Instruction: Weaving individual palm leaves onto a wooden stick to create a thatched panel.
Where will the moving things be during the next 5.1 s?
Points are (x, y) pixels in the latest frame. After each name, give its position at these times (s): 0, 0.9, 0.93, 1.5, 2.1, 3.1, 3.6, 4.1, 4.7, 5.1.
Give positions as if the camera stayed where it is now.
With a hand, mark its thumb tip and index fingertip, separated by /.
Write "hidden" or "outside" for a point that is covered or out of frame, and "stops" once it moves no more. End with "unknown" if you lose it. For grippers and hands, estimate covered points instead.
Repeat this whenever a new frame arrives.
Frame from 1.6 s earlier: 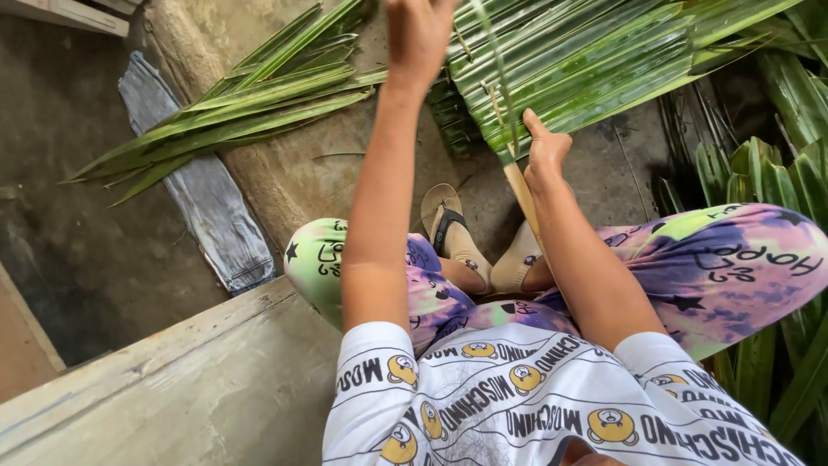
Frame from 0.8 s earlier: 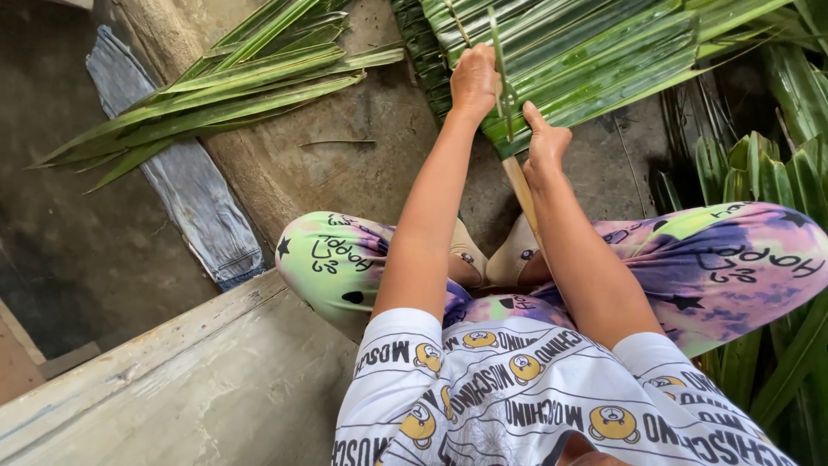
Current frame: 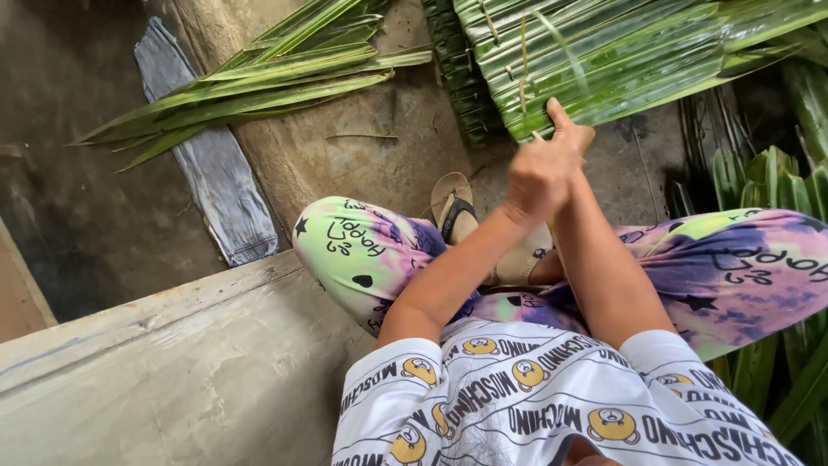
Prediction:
thatched palm panel on wooden stick: (576, 54) (573, 64) (570, 64) (572, 57) outside (563, 73) stops
thin green stitching strip: (559, 49) (547, 163) (548, 171) (575, 59) (575, 59) hidden hidden hidden hidden hidden
left hand: (571, 149)/(565, 120) (602, 192)/(611, 188) (607, 199)/(604, 204) (588, 239)/(597, 179) (473, 153)/(461, 109) (559, 220)/(609, 253) (564, 231)/(613, 265) (546, 220)/(591, 252) (458, 196)/(481, 227) (476, 208)/(502, 240)
right hand: (554, 103)/(552, 122) (549, 106)/(547, 113) (550, 105)/(549, 111) (522, 170)/(563, 106) (565, 120)/(550, 129) (591, 283)/(608, 240) (584, 280)/(605, 256) (640, 237)/(626, 225) (611, 237)/(600, 228) (564, 234)/(564, 221)

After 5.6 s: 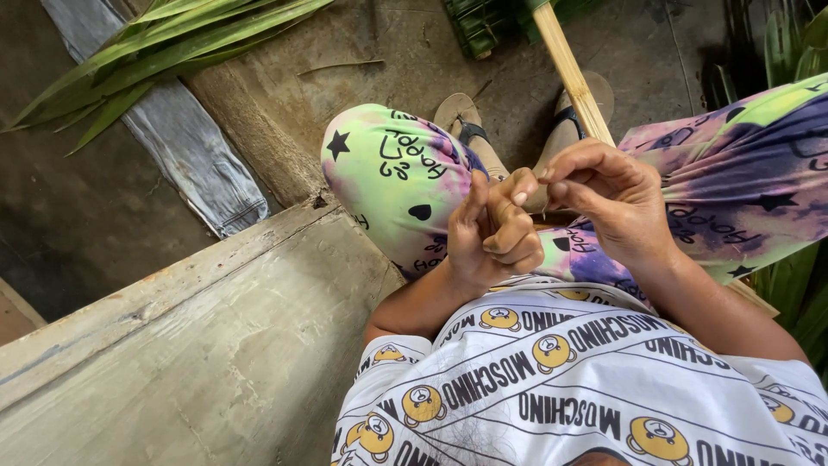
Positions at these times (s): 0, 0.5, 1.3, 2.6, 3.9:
left hand: (472, 170)/(513, 194) (472, 166)/(517, 190) (478, 162)/(517, 191) (470, 171)/(513, 208) (347, 25)/(337, 32)
right hand: (554, 184)/(559, 177) (553, 194)/(564, 195) (541, 199)/(555, 191) (535, 207)/(551, 200) (787, 254)/outside

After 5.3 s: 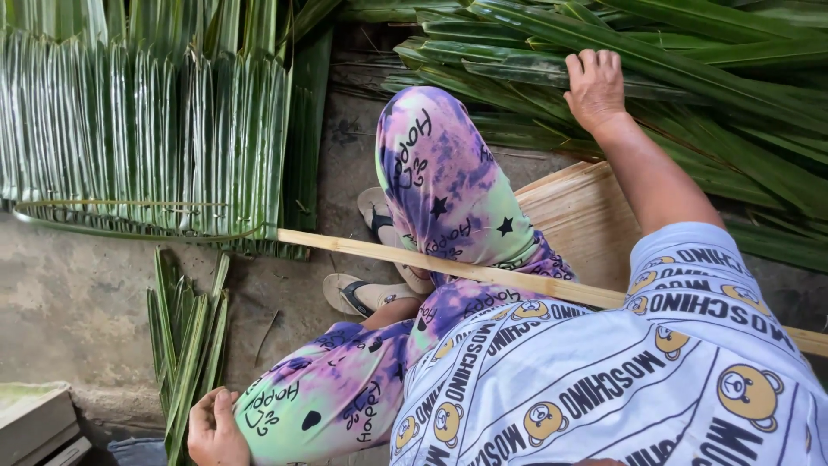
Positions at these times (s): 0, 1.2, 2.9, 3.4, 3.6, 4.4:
right hand: (571, 89)/(572, 58) (581, 46)/(588, 7) (567, 18)/(576, 11) (510, 99)/(519, 48) (520, 87)/(519, 55) (560, 11)/(570, 5)

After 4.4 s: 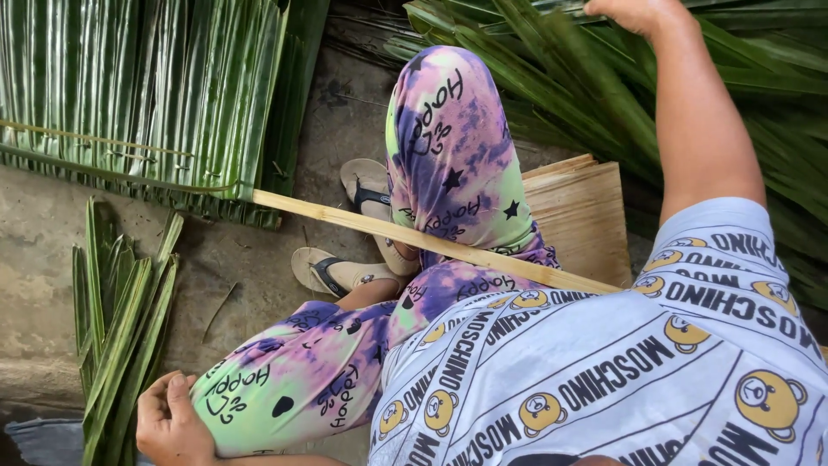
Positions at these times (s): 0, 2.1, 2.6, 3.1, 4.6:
pair of long palm leaves: (621, 58) hidden hidden (178, 219) (317, 171)
left hand: (174, 380)/(177, 382) (180, 388)/(181, 389) (197, 379)/(193, 382) (256, 357)/(248, 359) (337, 205)/(320, 198)

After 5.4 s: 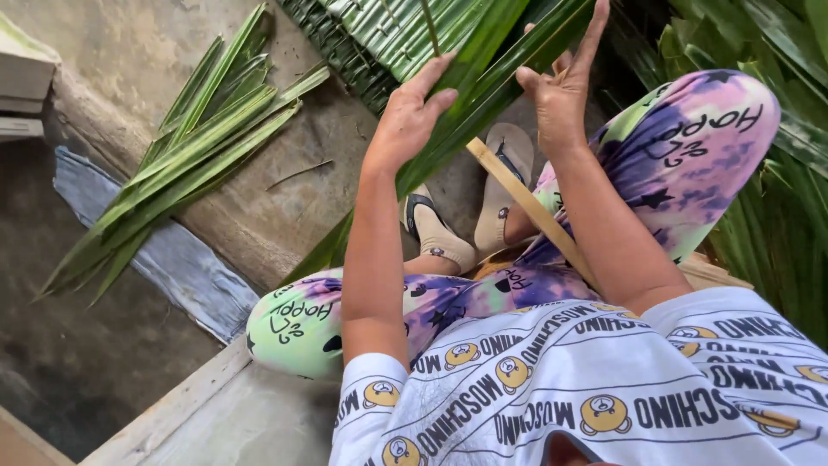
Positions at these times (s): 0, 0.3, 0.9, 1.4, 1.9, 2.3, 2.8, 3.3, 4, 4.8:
pair of long palm leaves: (446, 129) (457, 117) (467, 104) (473, 109) (473, 113) (453, 115) (446, 111) (448, 113) (446, 107) (447, 104)
left hand: (450, 99)/(451, 55) (465, 101)/(458, 70) (458, 97)/(447, 78) (467, 110)/(458, 91) (468, 117)/(460, 106) (433, 122)/(431, 113) (431, 120)/(427, 106) stops
right hand: (514, 78)/(605, 10) (506, 81)/(592, 12) (518, 76)/(520, 60) (510, 80)/(517, 69) (502, 82)/(512, 79) (533, 37)/(539, 35) (462, 86)/(483, 90) (464, 87)/(479, 90) (467, 85)/(479, 89) (464, 81)/(476, 83)

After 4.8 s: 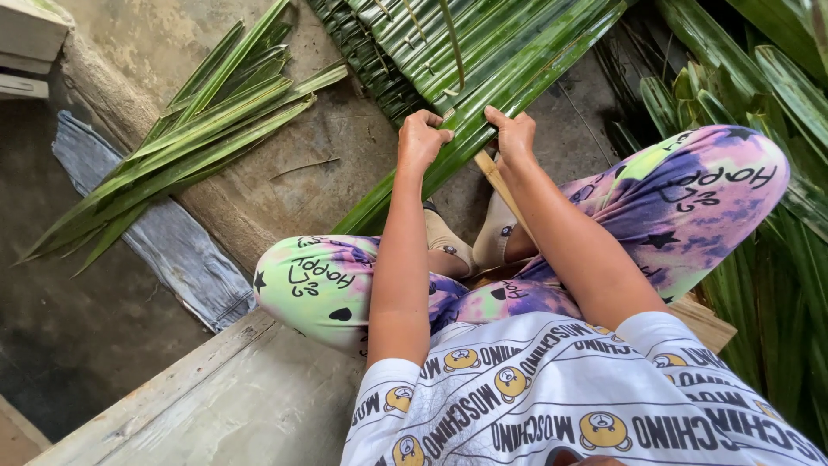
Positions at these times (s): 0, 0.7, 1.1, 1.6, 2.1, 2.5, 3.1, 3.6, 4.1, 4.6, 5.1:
pair of long palm leaves: (468, 127) (466, 129) (462, 129) (463, 131) (467, 133) (467, 134) (484, 121) (504, 112) (529, 80) (554, 55) (562, 46)
left hand: (451, 136)/(443, 126) (447, 135)/(437, 125) (447, 135)/(439, 124) (448, 135)/(440, 122) (449, 138)/(442, 127) (450, 138)/(424, 131) (457, 134)/(431, 146) (461, 123)/(445, 136) (472, 103)/(461, 104) (470, 111)/(464, 109) (469, 108)/(467, 103)
right hand: (487, 108)/(498, 111) (485, 108)/(494, 113) (484, 108)/(492, 113) (484, 110)/(493, 115) (486, 112)/(496, 117) (487, 113)/(497, 120) (486, 113)/(495, 119) (495, 111)/(504, 120) (495, 102)/(510, 122) (547, 60)/(546, 61) (543, 42)/(544, 50)

